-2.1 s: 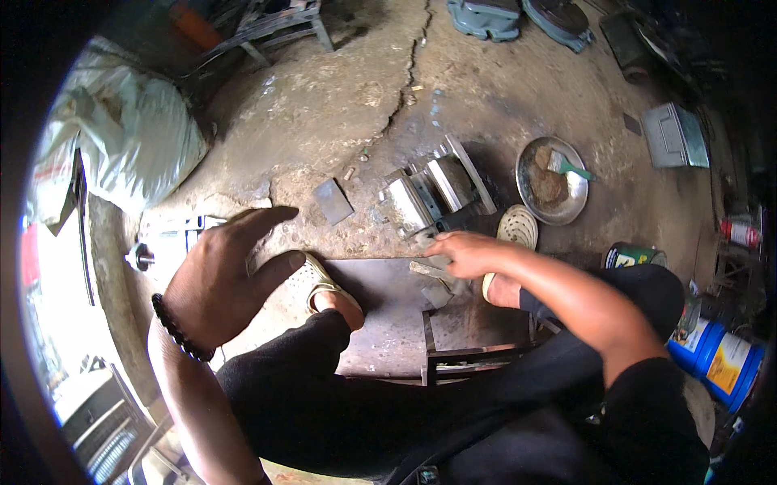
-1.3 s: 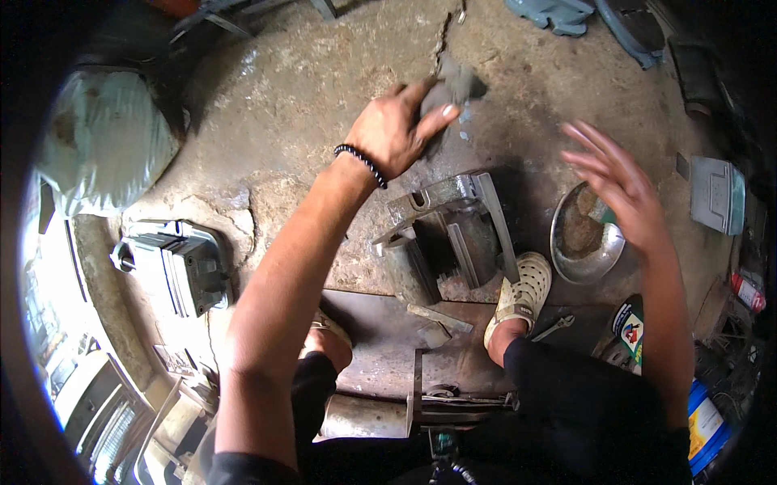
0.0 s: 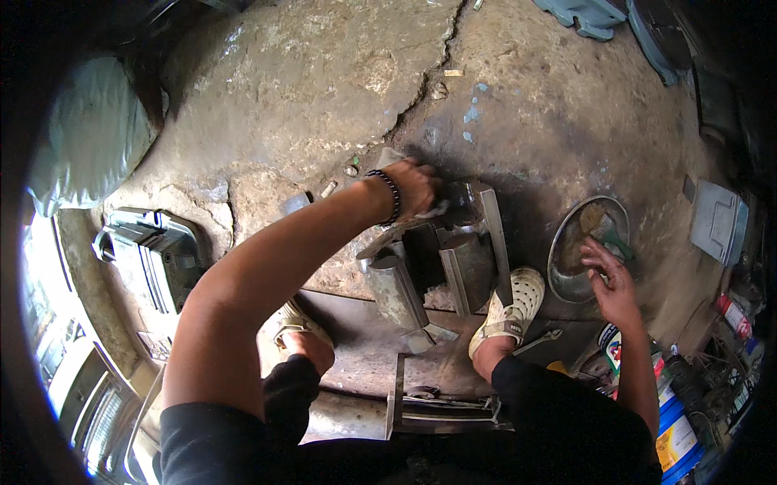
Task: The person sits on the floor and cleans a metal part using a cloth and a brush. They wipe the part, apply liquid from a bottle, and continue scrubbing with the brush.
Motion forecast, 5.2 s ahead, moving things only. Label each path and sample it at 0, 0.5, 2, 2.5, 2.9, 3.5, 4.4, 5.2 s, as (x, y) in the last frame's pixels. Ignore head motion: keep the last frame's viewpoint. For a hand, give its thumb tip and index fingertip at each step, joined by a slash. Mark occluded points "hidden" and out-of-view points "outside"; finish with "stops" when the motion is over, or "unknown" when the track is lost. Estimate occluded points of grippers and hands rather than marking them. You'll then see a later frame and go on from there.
gray cloth rag: (419, 182) (452, 198) (399, 199) (401, 203) (417, 192) (463, 226) (446, 189) (428, 216)
left hand: (417, 207)/(417, 200) (443, 198)/(435, 198) (389, 218)/(393, 212) (385, 221)/(395, 224) (381, 203)/(391, 202) (463, 206)/(465, 205) (448, 177)/(457, 181) (436, 184)/(431, 180)
right hand: (592, 275)/(589, 242) (595, 281)/(596, 251) (593, 279)/(592, 249) (599, 283)/(597, 253) stops

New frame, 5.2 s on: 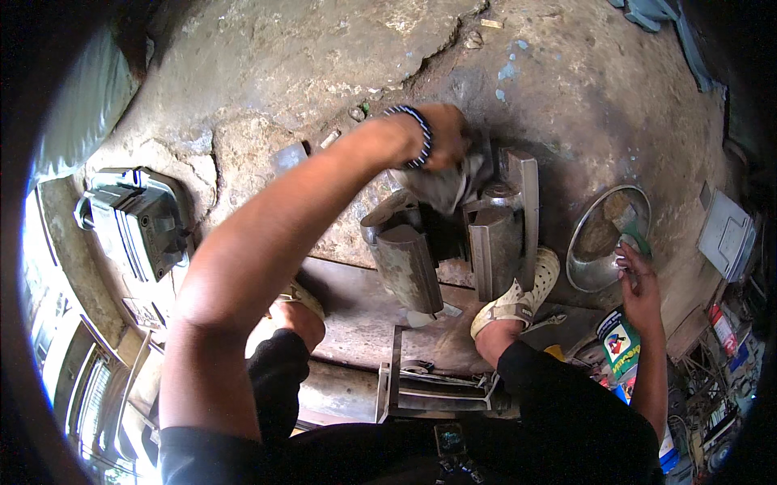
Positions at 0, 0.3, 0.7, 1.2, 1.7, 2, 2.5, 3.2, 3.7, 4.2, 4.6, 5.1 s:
gray cloth rag: (447, 179) (467, 185) (437, 162) (466, 181) (472, 173) (472, 175) (470, 178) (459, 79) (266, 212) (211, 282) (291, 243) (289, 187)
left hand: (461, 143)/(453, 138) (484, 167)/(469, 165) (467, 132)/(463, 132) (482, 164)/(470, 164) (479, 182)/(491, 187) (474, 166)/(473, 168) (465, 160)/(463, 159) (470, 47)/(442, 40) (278, 176)/(268, 170) (188, 249)/(187, 240) (263, 219)/(267, 217) (272, 191)/(265, 171)
right hand: (624, 273)/(624, 243) (621, 276)/(620, 247) (624, 274)/(626, 245) (622, 277)/(621, 249) (620, 279)/(620, 249) (618, 277)/(618, 248) (618, 278)/(617, 248) (620, 273)/(621, 243) (622, 271)/(622, 240) (608, 264)/(607, 227) (608, 297)/(608, 255) (510, 323)/(501, 289)

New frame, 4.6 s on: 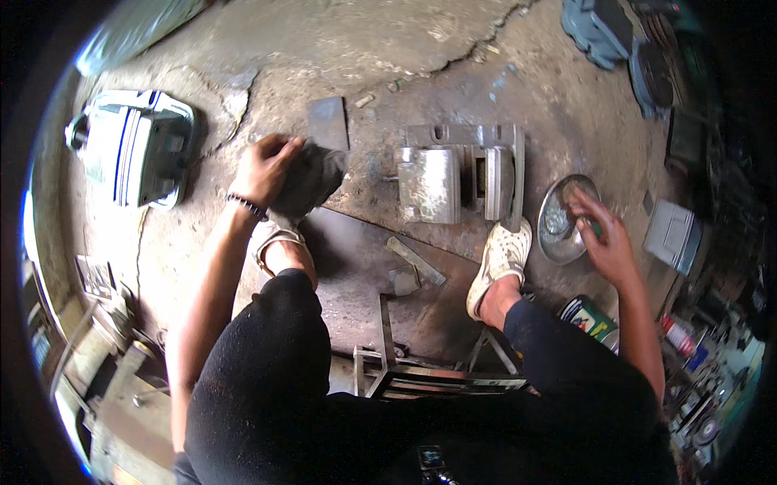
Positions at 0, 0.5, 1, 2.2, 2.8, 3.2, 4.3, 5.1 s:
gray cloth rag: (310, 177) (323, 125) stops
small gray sandpaper piece: (404, 281) (404, 281) (404, 281) (450, 251) (438, 226) (455, 249) (395, 243) (404, 249)
left hand: (298, 141)/(293, 149) (305, 128)/(296, 115) (252, 150)/(248, 137) (241, 174)/(241, 159) (234, 185)/(235, 169) (243, 175)/(245, 160) (375, 245)/(383, 229) (382, 249)/(370, 234)
right hand: (582, 224)/(577, 188) (517, 229)/(511, 196) (497, 231)/(508, 217) (456, 247)/(467, 229) (437, 237)/(437, 212) (449, 242)/(451, 238) (424, 247)/(422, 232) (424, 252)/(423, 239)

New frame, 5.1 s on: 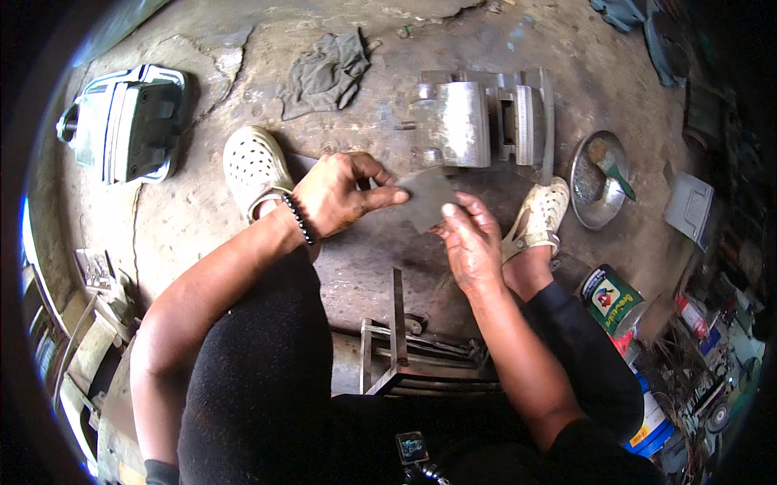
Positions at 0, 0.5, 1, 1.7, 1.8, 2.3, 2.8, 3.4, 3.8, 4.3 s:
small gray sandpaper piece: (426, 198) (614, 190) (578, 182) (452, 174) (452, 174) (444, 178) (444, 177) (450, 175) stops
left hand: (399, 200)/(384, 186) (360, 167)/(364, 153) (339, 158)/(342, 151) (327, 151)/(330, 143) (317, 155)/(322, 147) (310, 159)/(316, 151) stops
right hand: (448, 205)/(446, 190) (621, 200)/(620, 193) (571, 191)/(570, 179) (452, 198)/(453, 171) (446, 193)/(448, 169) (443, 200)/(444, 171) (443, 199)/(446, 167) (446, 195)/(453, 166) stops

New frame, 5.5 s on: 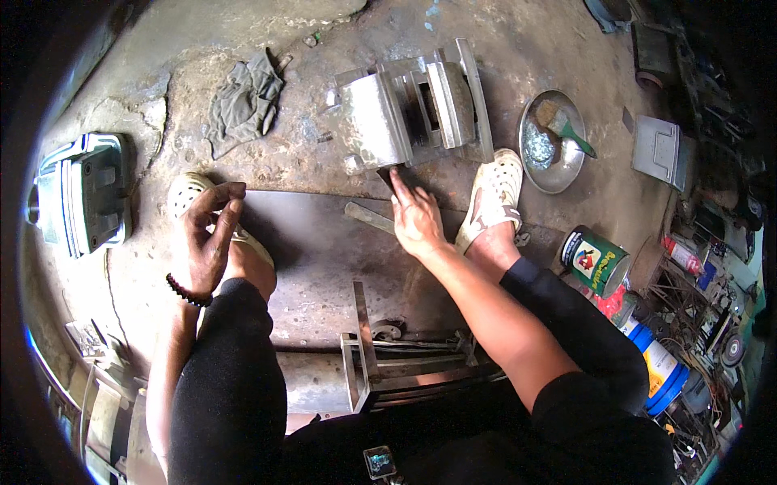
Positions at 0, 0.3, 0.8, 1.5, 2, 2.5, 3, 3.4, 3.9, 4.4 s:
left hand: (235, 202)/(236, 187) (236, 204)/(238, 192) (241, 207)/(243, 195) (242, 204)/(242, 192) (242, 207)/(243, 196) (247, 210)/(251, 199) stops

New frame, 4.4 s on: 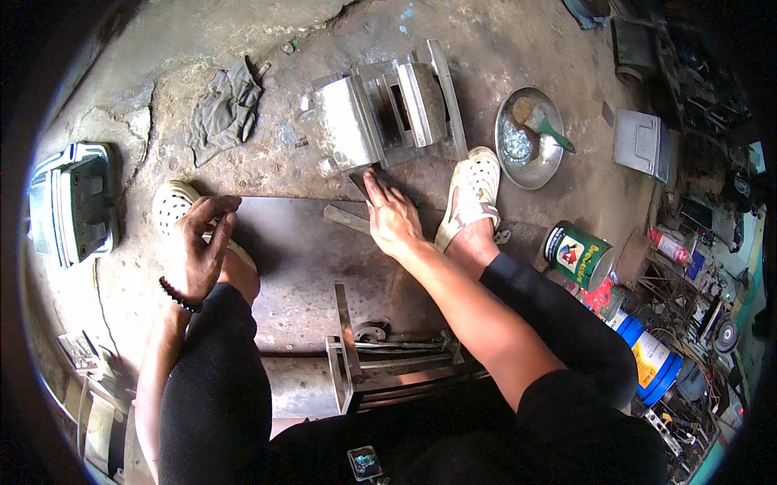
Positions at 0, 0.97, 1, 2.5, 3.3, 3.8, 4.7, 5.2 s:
right hand: (373, 200)/(370, 170) (372, 200)/(369, 169) (373, 200)/(370, 169) (373, 195)/(371, 168) (370, 201)/(371, 169) (370, 199)/(369, 167) (371, 196)/(369, 165) (385, 230)/(373, 196)

